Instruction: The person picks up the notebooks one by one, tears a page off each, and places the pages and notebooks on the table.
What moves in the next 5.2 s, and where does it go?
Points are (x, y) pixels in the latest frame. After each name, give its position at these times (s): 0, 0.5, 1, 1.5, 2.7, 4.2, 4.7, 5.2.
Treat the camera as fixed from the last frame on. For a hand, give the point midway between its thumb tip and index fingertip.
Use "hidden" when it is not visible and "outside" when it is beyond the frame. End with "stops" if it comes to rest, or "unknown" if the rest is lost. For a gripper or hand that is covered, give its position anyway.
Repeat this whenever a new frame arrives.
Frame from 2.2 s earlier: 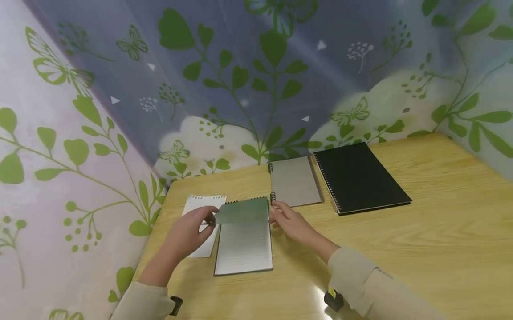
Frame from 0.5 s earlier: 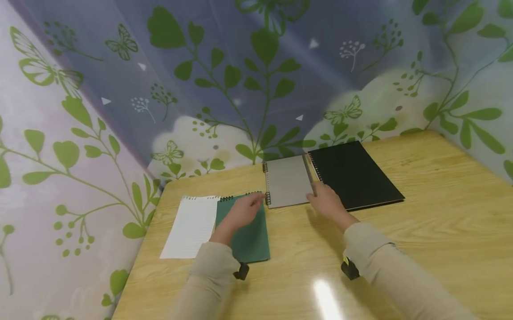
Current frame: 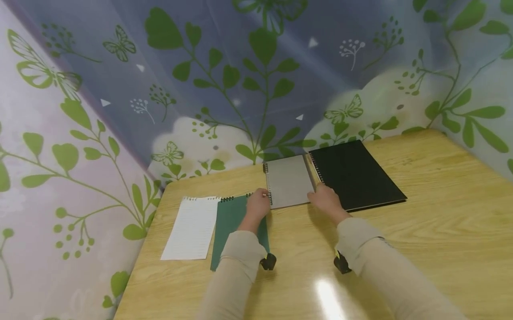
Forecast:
grey spiral notebook: (289, 181) (289, 181) (290, 177) (288, 187) (300, 217) (297, 219) stops
left hand: (267, 192) (270, 192) (276, 187) (272, 201) (285, 228) (260, 188) (237, 195) (223, 218)
right hand: (311, 190) (311, 193) (312, 193) (311, 192) (325, 218) (303, 205) (308, 208) (305, 197)

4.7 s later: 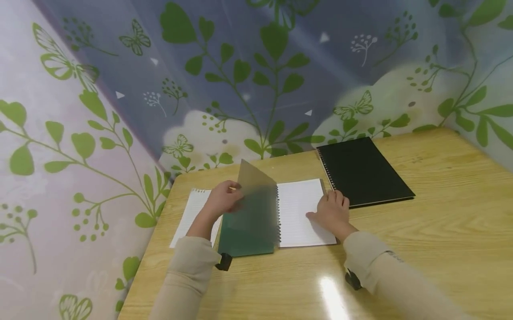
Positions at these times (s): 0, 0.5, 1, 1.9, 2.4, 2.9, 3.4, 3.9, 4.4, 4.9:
left hand: (245, 189) (230, 210) (233, 209) (270, 200) (271, 197) unknown
right hand: (315, 203) (312, 193) (313, 193) (316, 195) (316, 197) (315, 201) (319, 201) (320, 219) (328, 226) (330, 227)

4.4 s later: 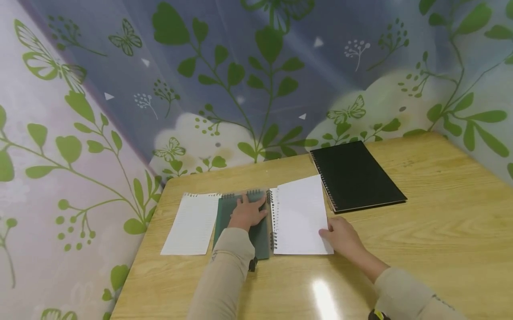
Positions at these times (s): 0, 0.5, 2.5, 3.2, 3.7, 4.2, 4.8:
white notebook page: (301, 217) (301, 218) hidden hidden (433, 173) stops

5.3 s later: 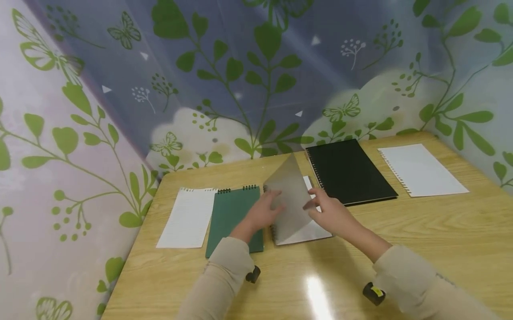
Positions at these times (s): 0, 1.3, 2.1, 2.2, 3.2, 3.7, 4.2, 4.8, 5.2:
large black spiral notebook: (350, 172) (350, 172) (350, 173) (350, 173) (349, 171) (354, 170) (360, 186) (361, 200) (361, 198)
left hand: (282, 196) (289, 203) (323, 196) (324, 194) (326, 186) (325, 185) (330, 205) (333, 217) (335, 220)
right hand: (308, 199) (325, 207) (382, 188) (381, 187) (378, 183) (383, 177) (384, 184) (385, 198) (384, 200)

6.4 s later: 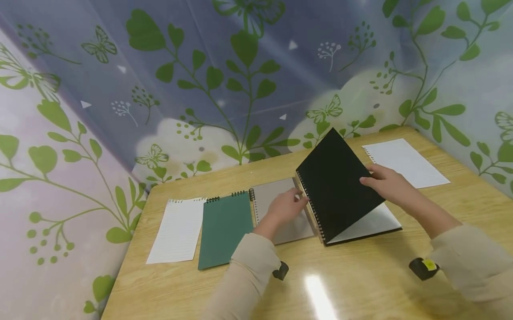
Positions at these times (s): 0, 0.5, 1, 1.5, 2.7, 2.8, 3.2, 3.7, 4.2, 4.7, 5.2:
large black spiral notebook: (343, 191) (332, 196) (338, 202) (335, 202) (312, 206) stops
large white lined page: (370, 225) (370, 225) (370, 225) (370, 225) (370, 225) (370, 225) (344, 200) (342, 199) (344, 195) stops
left hand: (302, 193) (298, 172) (291, 156) (282, 162) (256, 191) (256, 197) (260, 209) (261, 211) (281, 208) (298, 208) (298, 209)
right hand: (354, 173) (331, 188) (308, 206) (298, 213) (361, 192) (361, 193) (361, 195) (362, 191) (360, 181) (356, 174) (360, 179)

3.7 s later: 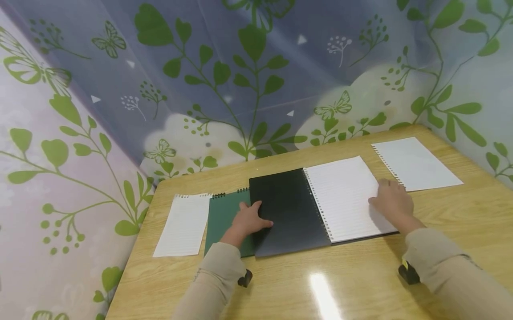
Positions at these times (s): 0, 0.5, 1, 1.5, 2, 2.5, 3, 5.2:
large white lined page: (350, 198) (351, 193) (350, 194) (345, 194) (344, 194) (344, 200) (342, 199) (331, 197)
left hand: (267, 208) (286, 206) (304, 206) stops
right hand: (370, 190) (368, 180) (365, 173) (369, 178) (369, 181) (367, 184) (370, 185) (366, 177)

